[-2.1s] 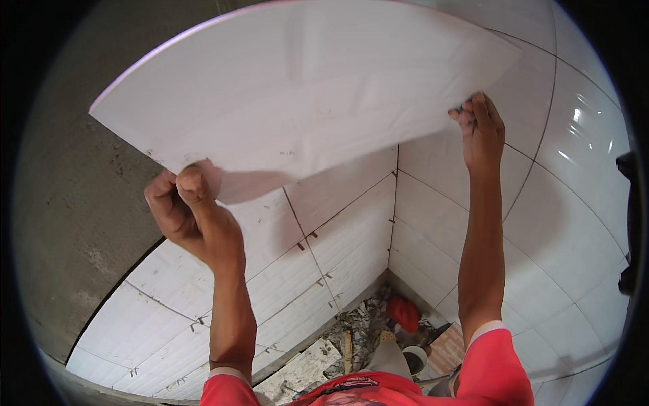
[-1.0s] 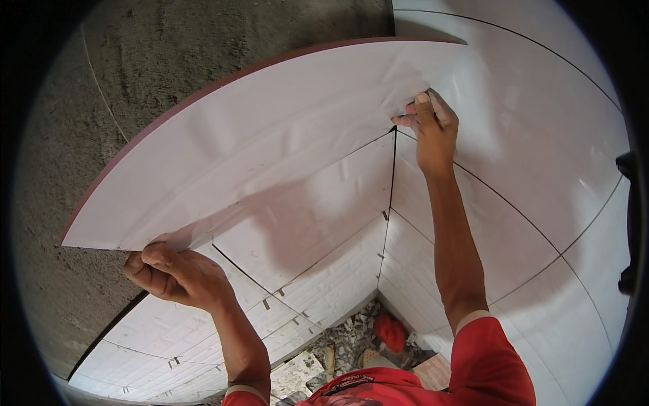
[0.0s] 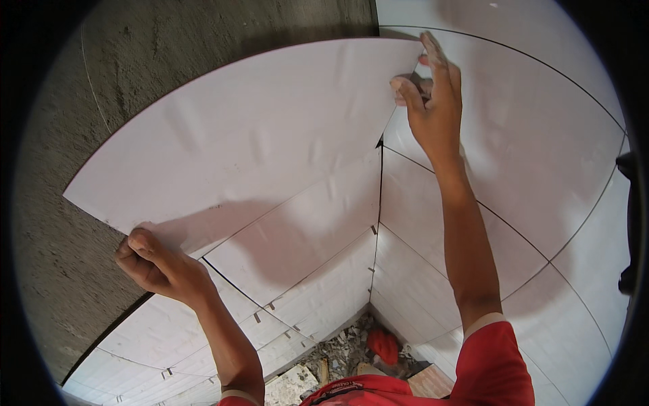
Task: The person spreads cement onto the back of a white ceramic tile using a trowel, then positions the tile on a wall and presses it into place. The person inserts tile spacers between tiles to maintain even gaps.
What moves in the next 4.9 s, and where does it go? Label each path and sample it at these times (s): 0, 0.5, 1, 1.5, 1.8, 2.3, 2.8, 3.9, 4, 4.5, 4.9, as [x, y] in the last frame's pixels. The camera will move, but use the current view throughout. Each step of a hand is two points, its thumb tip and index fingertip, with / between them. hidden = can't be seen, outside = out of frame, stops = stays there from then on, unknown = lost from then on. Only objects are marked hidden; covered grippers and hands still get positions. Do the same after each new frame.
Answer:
large white ceramic tile: [259, 137] [250, 136] [256, 127] [253, 139] [259, 138] [259, 136] [256, 132] [265, 132] [265, 128] [262, 124] [261, 121]
left hand: [136, 233]/[147, 236] [133, 233]/[142, 235] [144, 214]/[149, 217] [149, 192]/[152, 202] [155, 176]/[158, 200] [162, 175]/[160, 201] [167, 180]/[148, 184] [147, 183]/[144, 191] [147, 181]/[143, 190] [145, 186]/[136, 192] [142, 188]/[133, 194]
right hand: [403, 80]/[419, 48] [391, 56]/[389, 34] [384, 42]/[385, 29] [380, 36]/[382, 23] [371, 33]/[373, 20] [365, 34]/[364, 21] [364, 37]/[365, 26] [298, 125]/[314, 82] [303, 118]/[322, 77] [284, 118]/[308, 76] [264, 118]/[291, 69]

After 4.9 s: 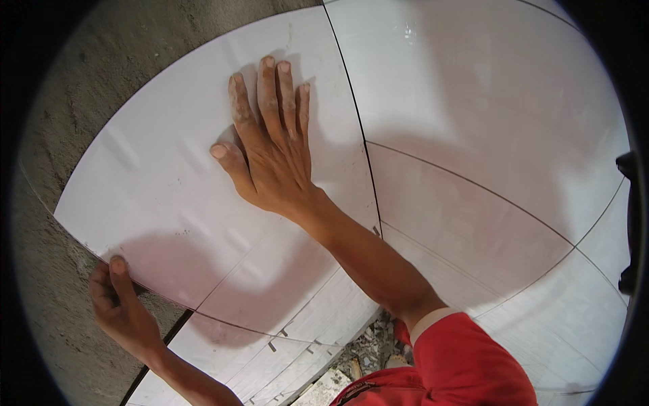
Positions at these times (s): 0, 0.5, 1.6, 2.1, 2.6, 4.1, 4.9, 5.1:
large white ceramic tile: [215, 154] [217, 152] [202, 186] [210, 169] [226, 159] [214, 183] [212, 167] [207, 172]
left hand: [116, 260]/[114, 261] [111, 261]/[106, 261] [165, 277]/[155, 278] [211, 299]/[193, 300] [213, 297]/[196, 299] [208, 301]/[192, 303] [213, 295]/[202, 296] [214, 293]/[202, 299]
right hand: [217, 150]/[233, 83] [205, 151]/[231, 81] [224, 149]/[246, 72] [226, 148]/[247, 72] unknown

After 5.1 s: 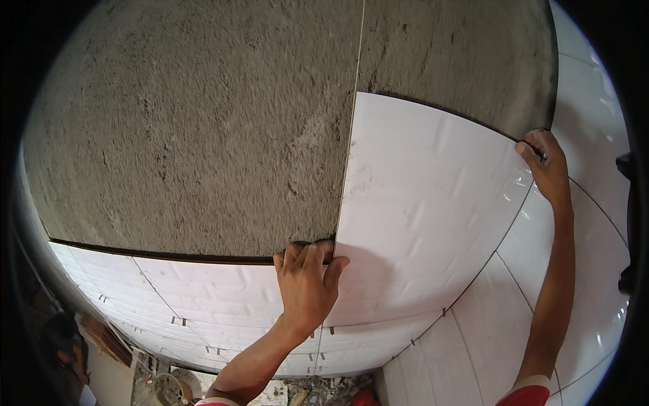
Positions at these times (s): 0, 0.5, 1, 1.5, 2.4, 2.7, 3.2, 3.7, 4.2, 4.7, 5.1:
large white ceramic tile: [432, 189] [430, 186] [430, 185] [431, 187] [429, 190] [429, 190] [423, 190] stops
left hand: [345, 261]/[332, 257] [347, 266]/[334, 254] [349, 263]/[334, 258] [348, 264]/[333, 257] [347, 264]/[333, 254] [346, 264]/[330, 255] [329, 265]/[317, 253] [326, 264]/[314, 258] [325, 261]/[308, 250] stops
right hand: [519, 141]/[529, 146] [499, 129]/[514, 134] [497, 131]/[515, 138] [496, 130]/[514, 137] [494, 129]/[510, 131] [494, 130]/[510, 135] [508, 140]/[517, 138] [519, 155]/[529, 141] [520, 165]/[530, 145] [517, 170]/[528, 144] [517, 168]/[526, 140]

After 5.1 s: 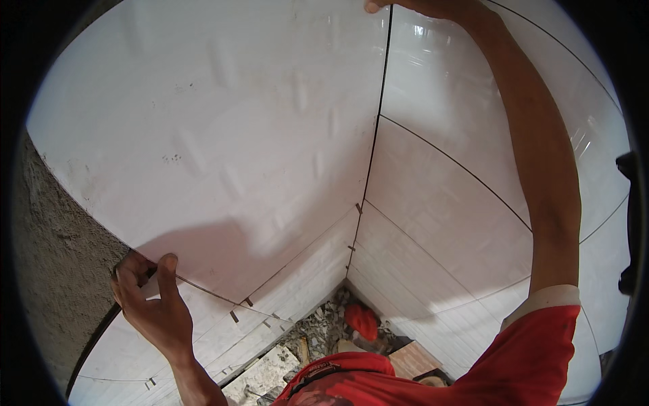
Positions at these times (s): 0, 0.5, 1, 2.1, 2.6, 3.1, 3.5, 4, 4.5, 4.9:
large white ceramic tile: [213, 104] [210, 102] [213, 104] [215, 105] [231, 75] [229, 84] [231, 84] [233, 88] [226, 97] [222, 98]
left hand: [168, 257]/[154, 263] [168, 259]/[152, 259] [170, 260]/[157, 271] [171, 260]/[157, 260] [176, 258]/[166, 250] [180, 254]/[169, 248] [181, 255]/[172, 253] [176, 263]/[162, 256] [175, 264]/[163, 262] [174, 264]/[162, 266]
right hand: [372, 6]/outside [369, 5]/outside outside outside outside outside outside outside outside outside

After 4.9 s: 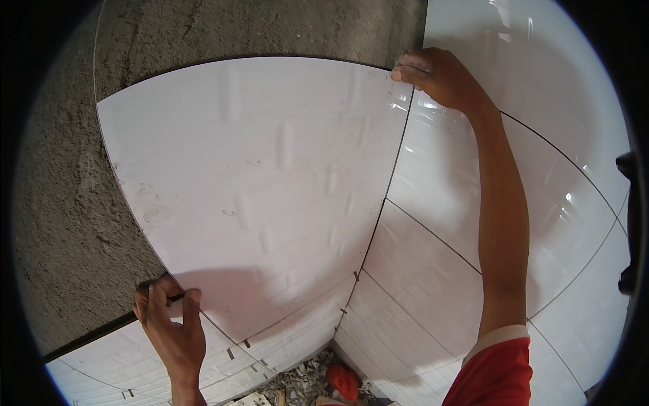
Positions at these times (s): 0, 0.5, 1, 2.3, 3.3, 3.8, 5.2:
large white ceramic tile: [264, 171] [262, 170] [261, 171] [268, 167] [278, 154] [274, 154] [274, 178]
left hand: [191, 296]/[181, 296] [191, 296]/[180, 294] [188, 286]/[179, 294] [189, 293]/[183, 285] [197, 279]/[191, 280] [197, 275]/[192, 281] [190, 288]/[187, 281]
right hand: [391, 75]/[406, 78] [389, 74]/[419, 80] [389, 71]/[414, 76] [425, 58]/[418, 62] [393, 77]/[422, 83] [392, 77]/[423, 82] [387, 81]/[404, 72]

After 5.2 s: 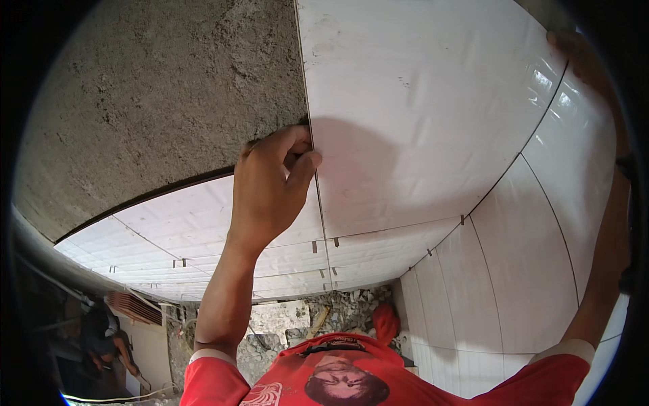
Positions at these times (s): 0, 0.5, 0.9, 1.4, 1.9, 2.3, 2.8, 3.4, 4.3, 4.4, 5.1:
large white ceramic tile: [434, 76] [437, 58] [439, 59] [453, 71] stops
left hand: [314, 151]/[312, 145] [321, 155]/[312, 149] [324, 153]/[315, 151] [330, 150]/[318, 143] [333, 152]/[321, 137] [333, 151]/[320, 131] [332, 148]/[322, 134] [333, 146]/[320, 130] [336, 145]/[324, 129] [335, 143]/[325, 129] [327, 139]/[319, 122]
right hand: [546, 40]/[557, 43] [548, 40]/[564, 44] [549, 41]/[566, 54] unknown

